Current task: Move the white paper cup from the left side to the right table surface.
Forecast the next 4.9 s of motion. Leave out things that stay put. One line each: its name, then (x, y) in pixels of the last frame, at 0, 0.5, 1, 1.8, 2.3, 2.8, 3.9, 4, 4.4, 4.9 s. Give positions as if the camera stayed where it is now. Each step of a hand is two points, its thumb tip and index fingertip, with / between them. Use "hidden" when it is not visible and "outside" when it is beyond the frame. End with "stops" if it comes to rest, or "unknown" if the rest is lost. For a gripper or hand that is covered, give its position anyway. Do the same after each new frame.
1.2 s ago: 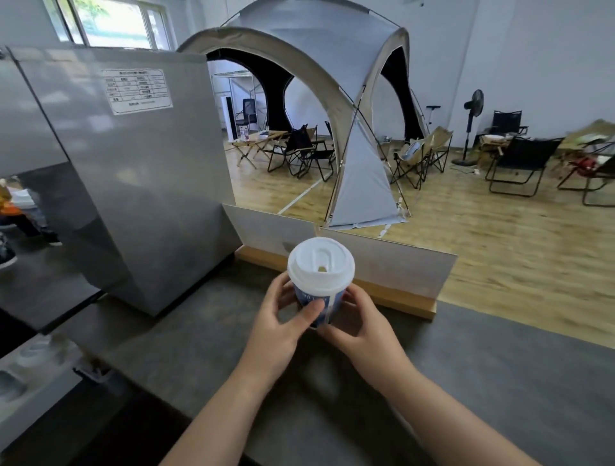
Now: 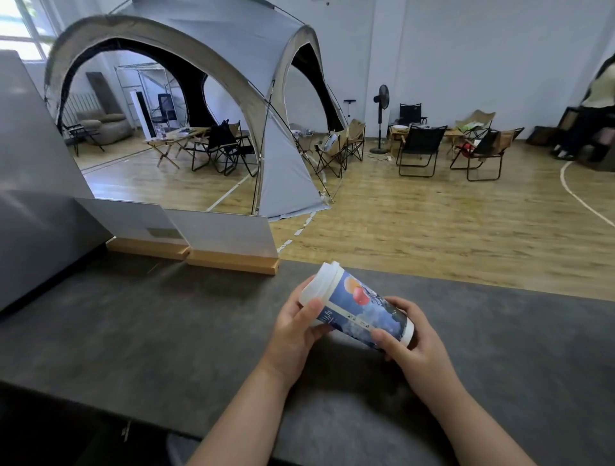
illustrated paper cup with white lid: (356, 307) (345, 313) (345, 315) (336, 316) (339, 315) (338, 297) (415, 307) (438, 317) (495, 358) (523, 379)
left hand: (332, 297)/(329, 281) (329, 293)/(338, 282) (324, 293)/(333, 281) (326, 301)/(312, 267) (326, 293)/(311, 270) (353, 315)/(339, 281) (439, 327)/(410, 283) (477, 346)/(432, 296) (522, 404)/(485, 346) (527, 421)/(502, 347)
right hand: (369, 339)/(382, 303) (354, 354)/(364, 308) (353, 358)/(364, 306) (347, 362)/(355, 309) (346, 364)/(359, 308) (374, 331)/(384, 300) (444, 368)/(440, 326) (457, 387)/(454, 329) (507, 427)/(508, 367) (526, 445)/(537, 383)

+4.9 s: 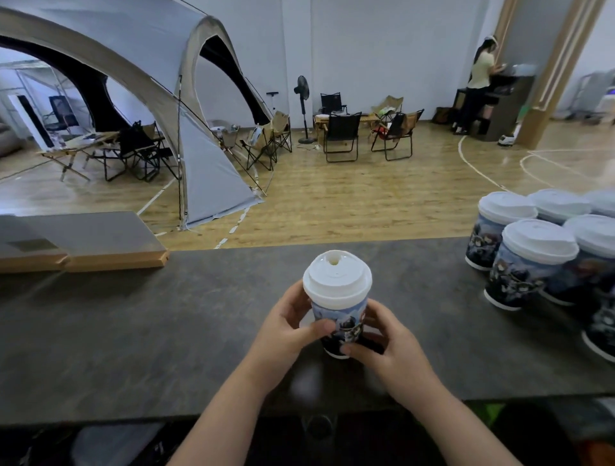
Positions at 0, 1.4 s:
illustrated paper cup with white lid: (338, 303) (582, 312)
left hand: (335, 331)/(324, 282) (576, 337)/(541, 293)
right hand: (343, 350)/(350, 303) (597, 363)/(580, 312)

